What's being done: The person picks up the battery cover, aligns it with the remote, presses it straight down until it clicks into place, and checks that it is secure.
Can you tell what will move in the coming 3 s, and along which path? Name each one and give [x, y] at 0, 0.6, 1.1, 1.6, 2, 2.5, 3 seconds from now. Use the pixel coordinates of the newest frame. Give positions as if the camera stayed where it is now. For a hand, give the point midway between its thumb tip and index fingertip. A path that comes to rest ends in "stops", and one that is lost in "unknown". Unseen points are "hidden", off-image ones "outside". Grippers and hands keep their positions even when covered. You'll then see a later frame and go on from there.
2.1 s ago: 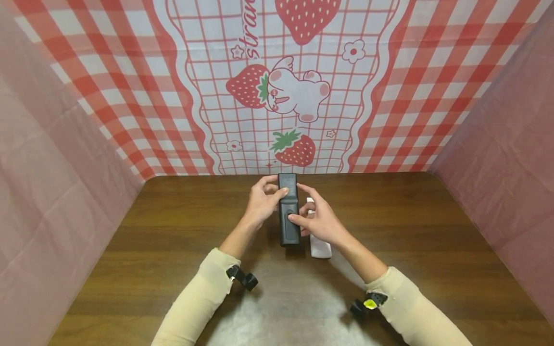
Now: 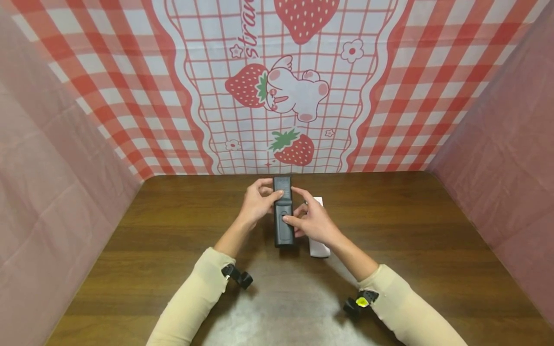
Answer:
black remote control: [283, 211] [280, 214] [280, 218] [279, 220] [279, 222] stops
left hand: [284, 186] [282, 191] [281, 194] [280, 197] [279, 199] [279, 203] [278, 206]
right hand: [293, 202] [290, 206] [289, 210] [289, 213] stops

